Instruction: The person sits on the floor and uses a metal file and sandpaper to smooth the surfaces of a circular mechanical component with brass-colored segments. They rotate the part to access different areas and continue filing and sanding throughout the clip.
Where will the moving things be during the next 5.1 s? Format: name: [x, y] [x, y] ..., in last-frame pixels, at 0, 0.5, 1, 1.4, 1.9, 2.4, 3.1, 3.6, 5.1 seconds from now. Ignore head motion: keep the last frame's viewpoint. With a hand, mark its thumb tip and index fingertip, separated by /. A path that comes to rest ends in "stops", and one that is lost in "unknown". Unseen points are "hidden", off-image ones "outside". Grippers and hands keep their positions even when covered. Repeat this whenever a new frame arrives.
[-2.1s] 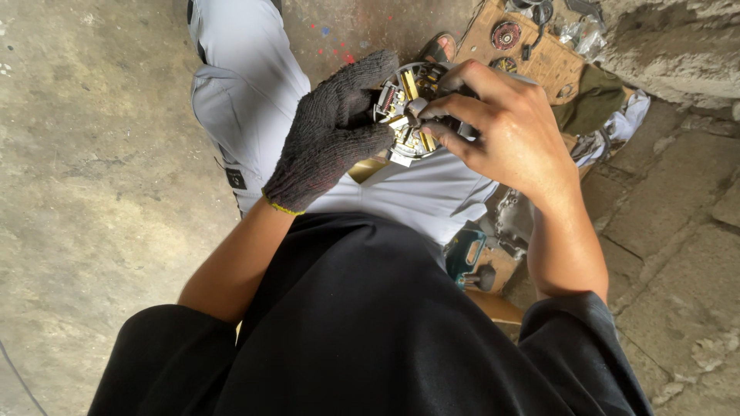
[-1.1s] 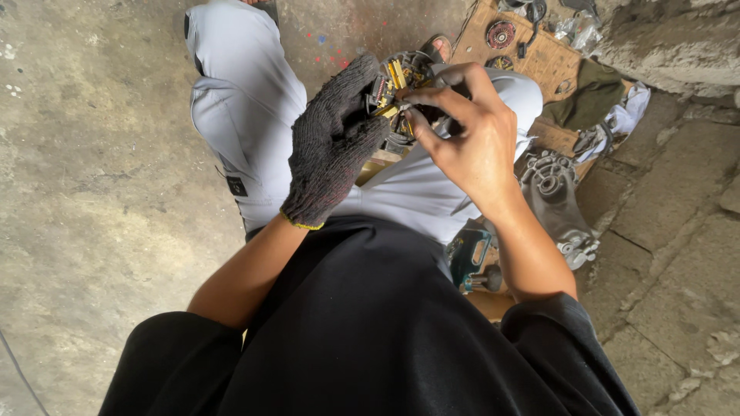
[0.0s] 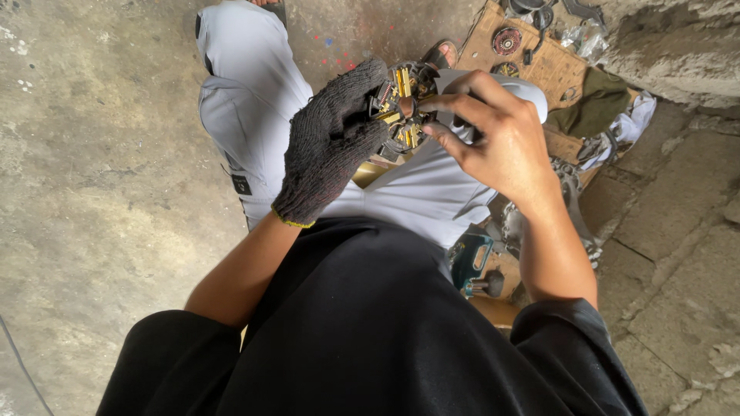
round motor brush holder plate with brass segments: [409, 109] [414, 114] [413, 113] [412, 114] [410, 120] [410, 125] [408, 128] [409, 127] [411, 122]
gray sandpaper sheet: [452, 90] [454, 97] [455, 89] [463, 88] [474, 87] [469, 87] hidden hidden hidden
right hand: [425, 130]/[428, 103] [415, 127]/[415, 110] [405, 132]/[411, 109] [413, 128]/[415, 112] [416, 128]/[408, 118] [412, 138]/[409, 122] [402, 139]/[407, 121] [408, 135]/[412, 120] [410, 125]/[423, 126]

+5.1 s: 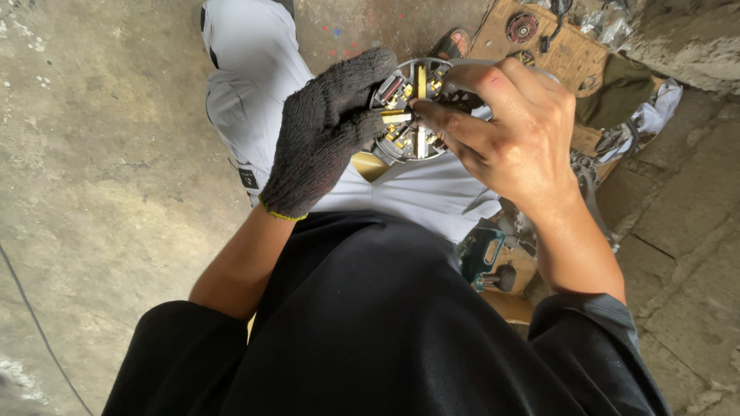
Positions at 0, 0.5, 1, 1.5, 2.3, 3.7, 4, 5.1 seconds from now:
round motor brush holder plate with brass segments: [420, 111] [423, 118] [420, 118] [417, 113] [409, 99] [426, 65] [428, 77] [429, 106]
gray sandpaper sheet: hidden hidden hidden hidden hidden [470, 123] [460, 138] [489, 161]
left hand: [378, 124]/[381, 61] [390, 125]/[390, 65] [387, 127]/[389, 69] [381, 125]/[381, 66] [379, 110]/[375, 50] [398, 98]/[389, 65] [387, 116]/[386, 49] [379, 118]/[385, 89]
right hand: [419, 114]/[433, 114] [421, 129]/[420, 109] [423, 127]/[426, 114] [424, 126]/[423, 112] [407, 125]/[415, 97] [446, 95]/[453, 83] [448, 105]/[450, 96] [449, 146]/[465, 129]

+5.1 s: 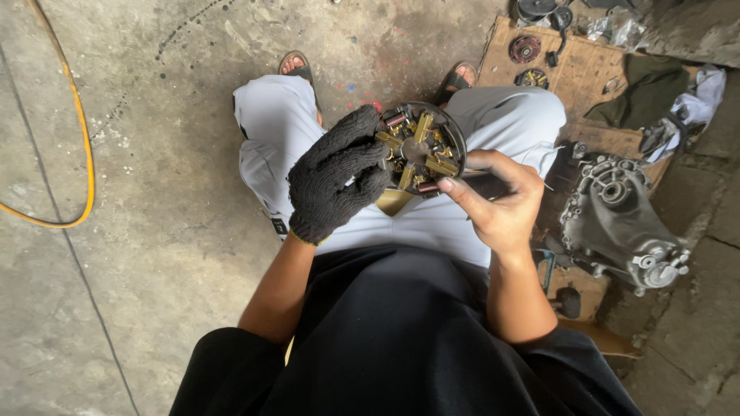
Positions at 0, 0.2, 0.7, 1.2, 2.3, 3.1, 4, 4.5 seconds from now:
round motor brush holder plate with brass segments: [419, 149] [422, 151] [419, 139] [409, 132] [448, 155] [397, 111] [376, 110] [394, 118]
gray sandpaper sheet: [482, 187] [486, 189] [481, 197] [428, 166] [497, 157] [386, 162] [419, 148] [416, 145]
left hand: [378, 165]/[377, 142] [382, 169]/[380, 142] [397, 162]/[390, 141] [396, 155]/[388, 136] [417, 180]/[415, 160] [380, 153]/[367, 119] [365, 144]/[356, 126] [396, 165]/[386, 140]
right hand: [444, 179]/[455, 163] [447, 182]/[457, 167] [504, 175]/[529, 125] [436, 164]/[467, 97] [515, 131]/[516, 119] [395, 210]/[414, 172] [430, 174]/[448, 137] [421, 184]/[439, 139]

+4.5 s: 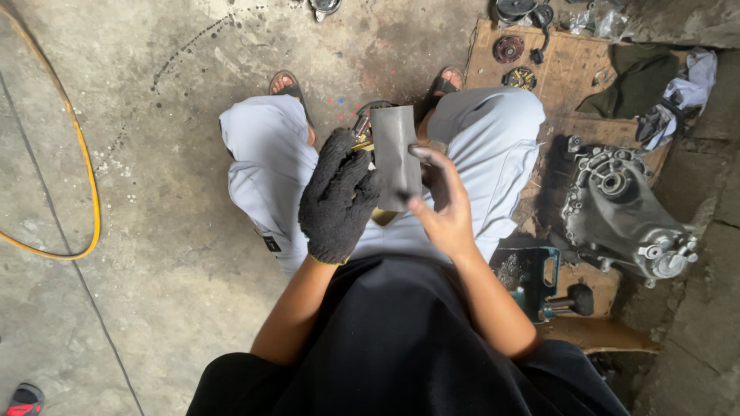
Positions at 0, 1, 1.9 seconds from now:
round motor brush holder plate with brass segments: [370, 133] [375, 132] [396, 138]
gray sandpaper sheet: [395, 157] [438, 164] [441, 163]
left hand: [376, 179]/[364, 155] [370, 167]/[361, 148] [387, 174]/[378, 151]
right hand: [403, 195]/[418, 150] [445, 166]/[451, 162] [443, 155]/[438, 138]

